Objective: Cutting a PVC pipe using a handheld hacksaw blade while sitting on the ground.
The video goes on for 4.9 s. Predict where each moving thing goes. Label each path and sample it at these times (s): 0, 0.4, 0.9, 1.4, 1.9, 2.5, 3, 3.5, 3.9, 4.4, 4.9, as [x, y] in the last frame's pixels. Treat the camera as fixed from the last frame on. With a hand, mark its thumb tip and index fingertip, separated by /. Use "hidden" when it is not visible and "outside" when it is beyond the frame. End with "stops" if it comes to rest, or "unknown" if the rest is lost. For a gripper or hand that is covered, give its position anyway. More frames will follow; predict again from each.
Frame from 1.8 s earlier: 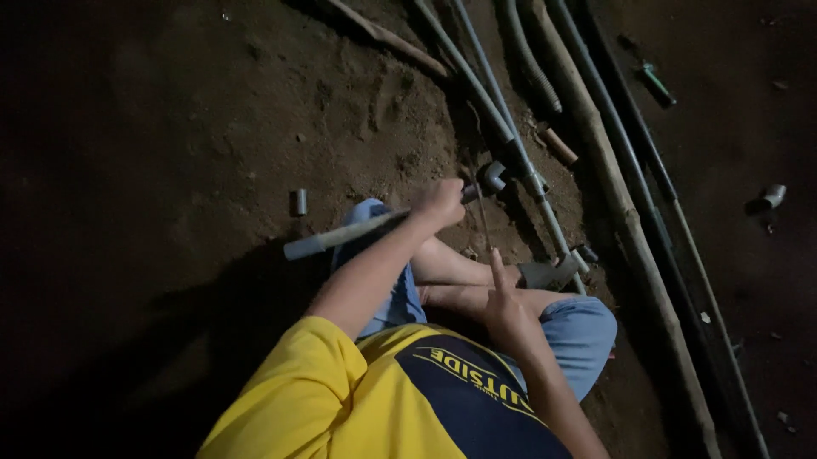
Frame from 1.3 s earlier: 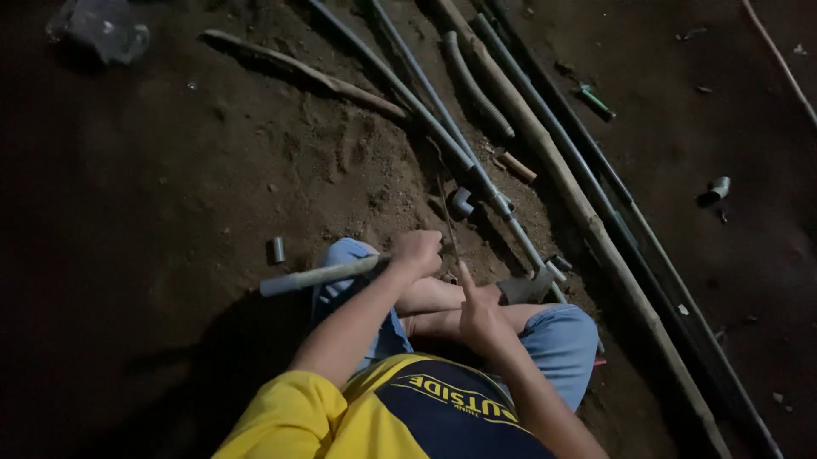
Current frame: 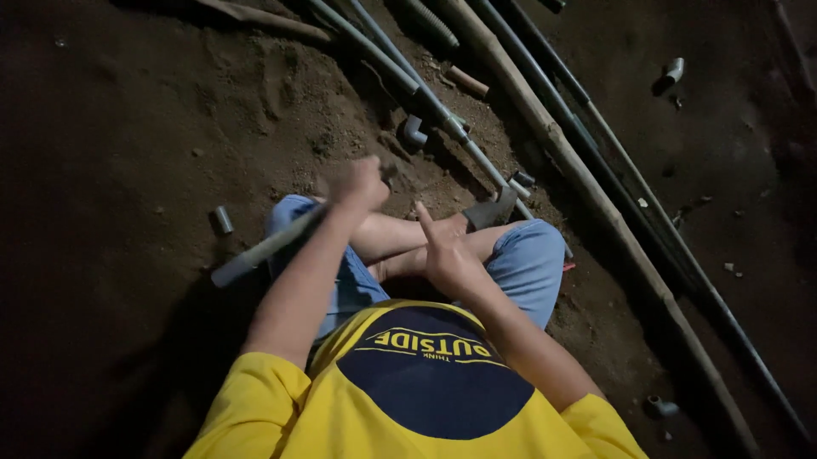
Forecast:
short gray PVC pipe: [304, 224] [302, 223] [293, 216] [302, 225] [296, 226] [297, 240] [292, 251] [291, 245] [292, 241] [294, 233] [292, 232]
hacksaw blade: [401, 163] [398, 167] [392, 173] [405, 177] [397, 177] [401, 185] [384, 182] [379, 171] [378, 175] [392, 200] [381, 195]
left hand: [372, 185]/[375, 183] [370, 183]/[374, 182] [360, 170]/[362, 170] [378, 189]/[379, 188] [367, 187]/[366, 189] [386, 218]/[376, 206] [370, 213]/[363, 206] [364, 211]/[355, 203] [357, 207]/[348, 199] [352, 202]/[349, 194] [359, 190]/[352, 191]
right hand: [434, 231]/[410, 204] [436, 239]/[414, 205] [430, 257]/[421, 216] [435, 252]/[424, 218] [432, 256]/[420, 221] [435, 253]/[423, 216] [420, 248]/[406, 210] [416, 238]/[404, 197] [414, 242]/[400, 199] [427, 291]/[421, 239] [437, 302]/[429, 259]

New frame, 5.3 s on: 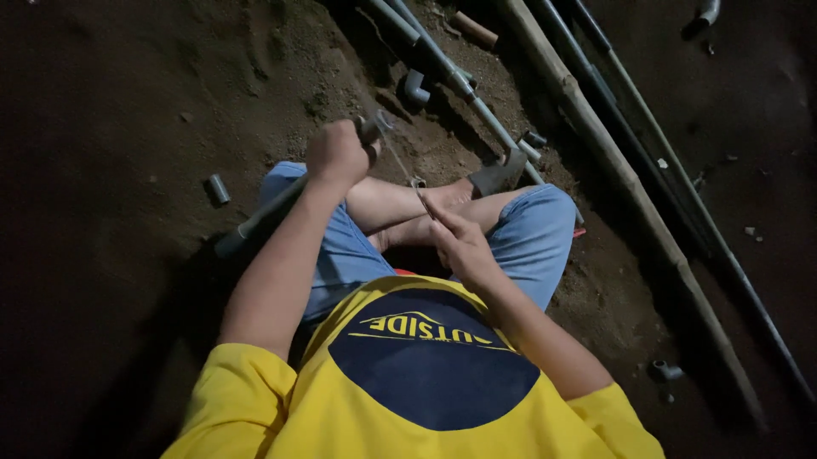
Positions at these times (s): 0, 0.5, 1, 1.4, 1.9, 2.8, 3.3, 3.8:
short gray PVC pipe: [297, 186] [291, 180] [301, 190] [304, 183] [302, 174] [292, 176] [279, 167] [300, 178]
hacksaw blade: [394, 156] [396, 156] [400, 151] [405, 146] [409, 130] [401, 132] [393, 143] [396, 111]
left hand: [354, 143]/[354, 145] [347, 140]/[350, 132] [360, 144]/[364, 143] [367, 149]/[368, 144] [371, 131]/[372, 128] [360, 133]/[365, 129] [347, 119]/[337, 112] [372, 141]/[371, 142]
right hand: [434, 222]/[425, 197] [438, 226]/[429, 200] [438, 218]/[430, 193] [437, 210]/[431, 181] [436, 196]/[431, 172] [431, 197]/[427, 169] [431, 211]/[424, 178] [433, 202]/[427, 169]

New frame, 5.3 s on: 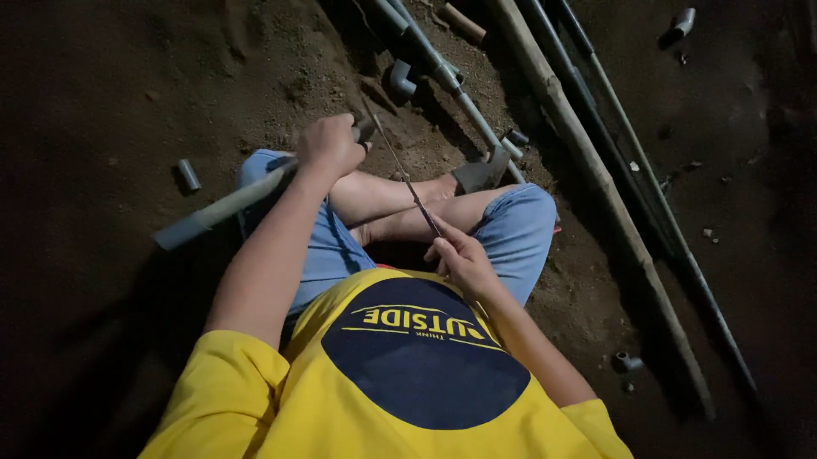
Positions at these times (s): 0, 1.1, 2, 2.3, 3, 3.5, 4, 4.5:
short gray PVC pipe: [268, 185] [263, 183] [259, 175] [264, 167] [274, 181] [275, 179] stops
hacksaw blade: [400, 166] [375, 128] [384, 136] [387, 131] [391, 134] [393, 137] [385, 103] [391, 141]
left hand: [347, 144]/[348, 145] [346, 138]/[341, 135] [351, 117]/[346, 123] [349, 125]/[346, 116] [364, 153]/[364, 147] [363, 154]/[364, 128] [368, 148]/[367, 142] [360, 137]/[359, 138]
right hand: [440, 242]/[431, 217] [423, 210]/[403, 175] [424, 222]/[414, 184] [425, 213]/[416, 173] [415, 218]/[408, 176] [416, 219]/[409, 178] [412, 210]/[411, 171] [421, 204]/[419, 175]

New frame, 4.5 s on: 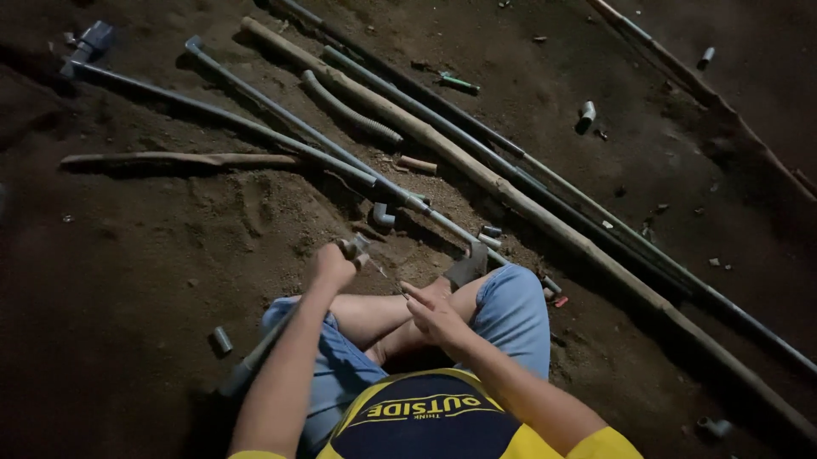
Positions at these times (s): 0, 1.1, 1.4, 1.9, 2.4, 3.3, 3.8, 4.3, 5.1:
short gray PVC pipe: [288, 317] [293, 321] [284, 318] [288, 317] [292, 318] [294, 335] [286, 344] stops
hacksaw blade: [370, 259] [386, 274] [378, 275] [382, 275] [374, 271] [380, 278] [376, 272] [368, 271] [370, 261]
left hand: [343, 264]/[344, 265] [359, 266]/[346, 269] [344, 264]/[333, 265] [342, 269]/[343, 264] [343, 274]/[342, 275] [341, 287]/[339, 284] [355, 284]/[344, 277] [339, 283]/[333, 275] [341, 285]/[337, 277]
right hand: [409, 302]/[402, 279] [425, 314]/[409, 304] [427, 318]/[416, 304] [423, 316]/[413, 304] [433, 330]/[424, 312] [434, 332]/[424, 311] [435, 328]/[416, 292] [436, 324]/[406, 298] [427, 318]/[413, 280]

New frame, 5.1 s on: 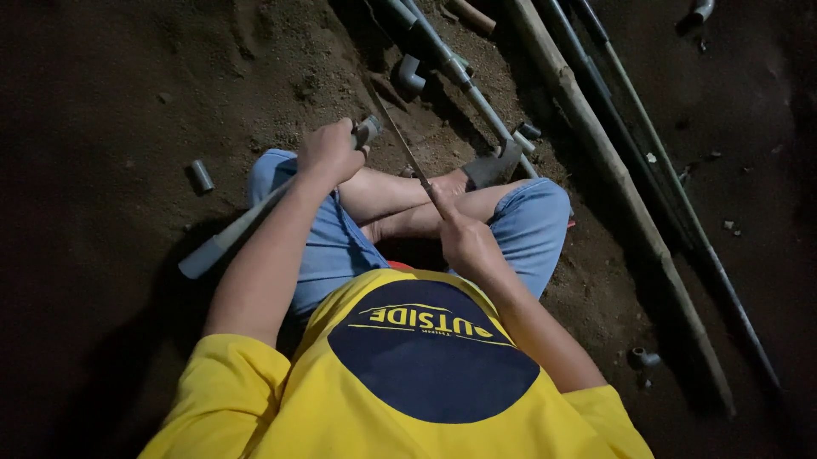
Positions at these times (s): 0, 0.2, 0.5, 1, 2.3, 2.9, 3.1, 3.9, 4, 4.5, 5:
short gray PVC pipe: [278, 199] [277, 196] [274, 198] [274, 198] [270, 187] [274, 192] [279, 188] [266, 174] [270, 182] [276, 179] [281, 181]
hacksaw blade: [398, 138] [390, 131] [387, 133] [395, 149] [386, 133] [402, 157] [394, 130] [387, 119] stops
left hand: [352, 153]/[348, 141] [352, 157]/[348, 147] [356, 160]/[350, 150] [355, 160]/[349, 150] [353, 156]/[345, 142] [369, 141]/[353, 129] [374, 141]/[355, 137] [364, 131]/[347, 127] [358, 152]/[354, 149] stops
right hand: [443, 222]/[443, 177] [442, 222]/[431, 182] [439, 221]/[429, 180] [441, 226]/[432, 184] [428, 224]/[416, 187] [446, 231]/[428, 190] [438, 217]/[424, 175] [431, 213]/[418, 172] [422, 218]/[411, 174] [427, 212]/[417, 162] [420, 197]/[410, 154]

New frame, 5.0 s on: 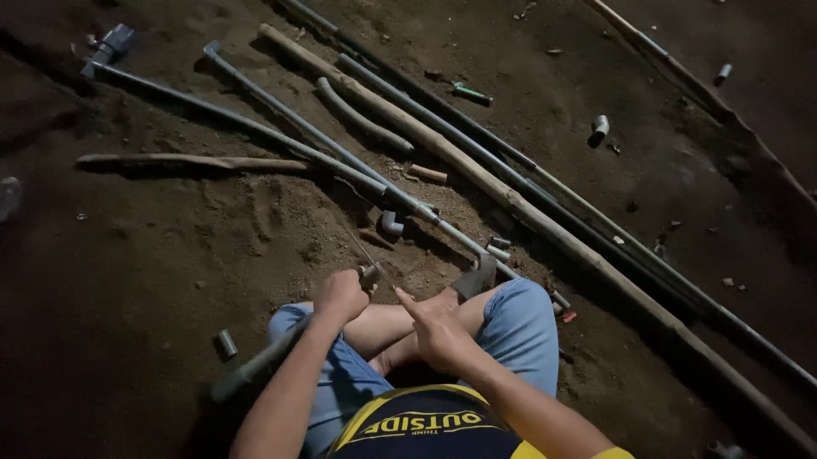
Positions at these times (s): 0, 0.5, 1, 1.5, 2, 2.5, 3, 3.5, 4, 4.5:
short gray PVC pipe: [295, 334] [293, 341] [284, 331] [286, 341] [278, 331] [299, 329] [284, 330] [276, 340] [286, 338] [313, 333]
hacksaw blade: [370, 259] [361, 259] [368, 268] [367, 275] [357, 260] [364, 254] [363, 262] [367, 270] [372, 271] [381, 267]
left hand: [354, 293]/[354, 291] [347, 300]/[351, 290] [339, 276]/[336, 268] [349, 271]/[337, 269] [341, 264]/[331, 260] [356, 281]/[356, 275] [349, 274]/[338, 268] [344, 270]/[333, 266] [354, 277]/[342, 276] [365, 293]/[366, 288]
right hand: [413, 317]/[394, 284] [412, 328]/[393, 294] [424, 318]/[398, 293] [426, 328]/[401, 298] [420, 314]/[393, 284] [413, 304]/[390, 272] [412, 302]/[385, 275] [424, 319]/[402, 291] [428, 327]/[401, 293] [417, 314]/[408, 294]

